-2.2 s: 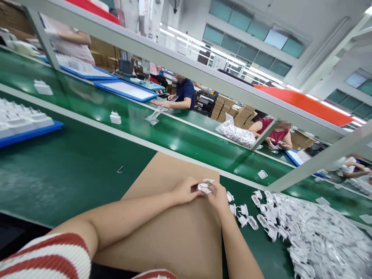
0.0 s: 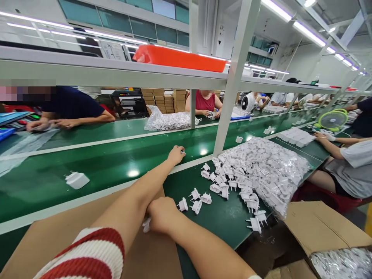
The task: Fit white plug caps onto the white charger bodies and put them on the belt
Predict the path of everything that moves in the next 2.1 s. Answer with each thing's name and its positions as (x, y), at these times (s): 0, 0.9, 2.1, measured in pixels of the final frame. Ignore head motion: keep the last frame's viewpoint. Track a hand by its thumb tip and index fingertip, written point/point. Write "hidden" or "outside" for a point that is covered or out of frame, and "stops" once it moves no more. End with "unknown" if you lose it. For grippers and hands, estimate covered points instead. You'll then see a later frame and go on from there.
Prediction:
white charger body: (183, 151) (69, 258) (65, 257)
white plug cap: (146, 225) (138, 209) (124, 223)
left hand: (185, 154)/(185, 150) (131, 231)/(132, 212) (130, 230)/(121, 232)
right hand: (153, 224)/(148, 219) (132, 210)/(136, 201) (126, 221)/(122, 224)

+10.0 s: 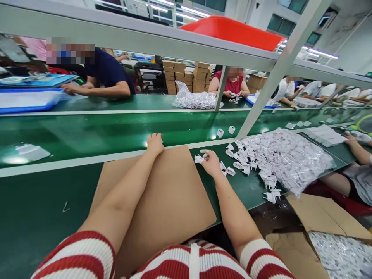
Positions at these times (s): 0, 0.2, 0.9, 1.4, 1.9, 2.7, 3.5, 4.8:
white charger body: (168, 142) (165, 142) (161, 182) (137, 188) (130, 193) (152, 187) outside outside
white plug cap: (199, 159) (196, 159) (168, 178) (132, 189) (130, 193) (155, 184) outside outside
white charger body: (220, 133) (220, 133) (220, 133) (220, 133) (220, 133) (220, 133) (220, 133) (184, 169)
white plug cap: hidden hidden hidden hidden hidden hidden (204, 155) (183, 169)
left hand: (163, 143)/(162, 135) (171, 146)/(168, 142) (178, 183)/(176, 176) (177, 181)/(174, 179) (177, 181)/(174, 179) (178, 181)/(176, 177) (172, 141)/(171, 123) (184, 178)/(178, 177)
right hand: (199, 159)/(199, 155) (194, 158)/(194, 155) (180, 169)/(181, 161) (173, 177)/(169, 173) (176, 176)/(169, 174) (179, 174)/(177, 159) (201, 155)/(203, 152) (185, 172)/(180, 172)

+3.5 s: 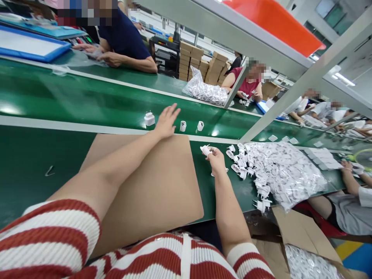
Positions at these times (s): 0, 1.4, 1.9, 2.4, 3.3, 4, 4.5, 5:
white charger body: (183, 126) (160, 169) (156, 173) (142, 120) (77, 115) stops
white plug cap: (206, 150) (159, 170) (152, 177) (139, 117) (71, 108) stops
white charger body: (201, 126) (201, 126) (201, 126) (201, 126) (178, 149) (176, 170) (176, 170) (180, 169)
white plug cap: hidden hidden hidden (214, 168) (205, 157) (189, 164) stops
left hand: (175, 128)/(178, 110) (181, 169)/(175, 167) (182, 169)/(175, 168) (156, 124)/(152, 121) (182, 153)/(181, 149) (181, 175)/(179, 170) (181, 175)/(178, 172) (181, 175)/(176, 173)
right hand: (203, 150)/(205, 148) (183, 163)/(178, 163) (178, 162)/(176, 153) (218, 173)/(212, 165) (204, 159)/(206, 154) (185, 169)/(179, 166) (187, 170)/(181, 174) (187, 170)/(183, 173)

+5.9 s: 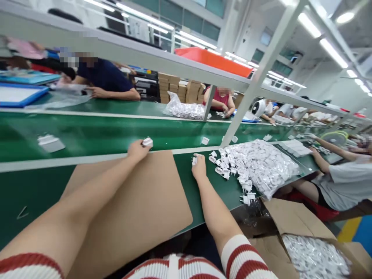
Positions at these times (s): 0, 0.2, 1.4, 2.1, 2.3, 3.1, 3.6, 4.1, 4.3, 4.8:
white charger body: (148, 143) (148, 141) (46, 148) stops
white plug cap: (148, 140) (150, 138) (32, 138) stops
white charger body: (205, 141) (205, 141) (190, 140) (160, 177) (156, 177) (156, 178) (157, 177) (159, 172) (164, 172) (166, 169)
white plug cap: (195, 161) (194, 158) (179, 165) (170, 170) (167, 174) (166, 175) (165, 175) (160, 167) (164, 165) (166, 162)
left hand: (151, 146)/(147, 144) (150, 144)/(143, 140) (190, 144)/(189, 141) (173, 180)/(170, 176) (172, 179)/(168, 178) (171, 179)/(169, 177) (171, 180)/(169, 175) (166, 172)/(169, 170) (168, 173)/(169, 166) (166, 179)/(165, 165)
right hand: (196, 164)/(193, 156) (195, 164)/(190, 156) (177, 166)/(176, 163) (170, 170)/(170, 167) (169, 174)/(164, 172) (170, 175)/(167, 175) (167, 175)/(165, 173) (165, 183)/(165, 165) (167, 180)/(167, 165) (168, 180)/(171, 162)

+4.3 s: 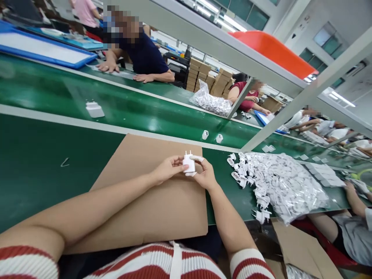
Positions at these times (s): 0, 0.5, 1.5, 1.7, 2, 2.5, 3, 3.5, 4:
white charger body: (189, 166) (192, 165) (175, 144) (167, 127) (160, 125) (147, 121) stops
white plug cap: (188, 158) (193, 157) (174, 140) (167, 124) (160, 121) (147, 116) stops
white charger body: (205, 135) (205, 135) (205, 135) (205, 135) (205, 135) (191, 139) (182, 167) (177, 166) (176, 165)
white plug cap: hidden hidden hidden (220, 161) (213, 158) (205, 155) (200, 163) (190, 166) (191, 164)
left hand: (189, 166)/(190, 159) (187, 172)/(188, 158) (176, 147)/(171, 137) (169, 130)/(165, 122) (174, 128)/(170, 111) (179, 141)/(186, 132) (184, 171)/(184, 163) (187, 170)/(183, 167) (186, 170)/(184, 167)
right hand: (186, 173)/(190, 158) (189, 175)/(195, 157) (226, 165)/(228, 158) (226, 165)/(224, 159) (216, 154)/(216, 152) (207, 157)/(210, 151) (199, 162)/(198, 158) (187, 166)/(183, 163) (188, 165)/(181, 161)

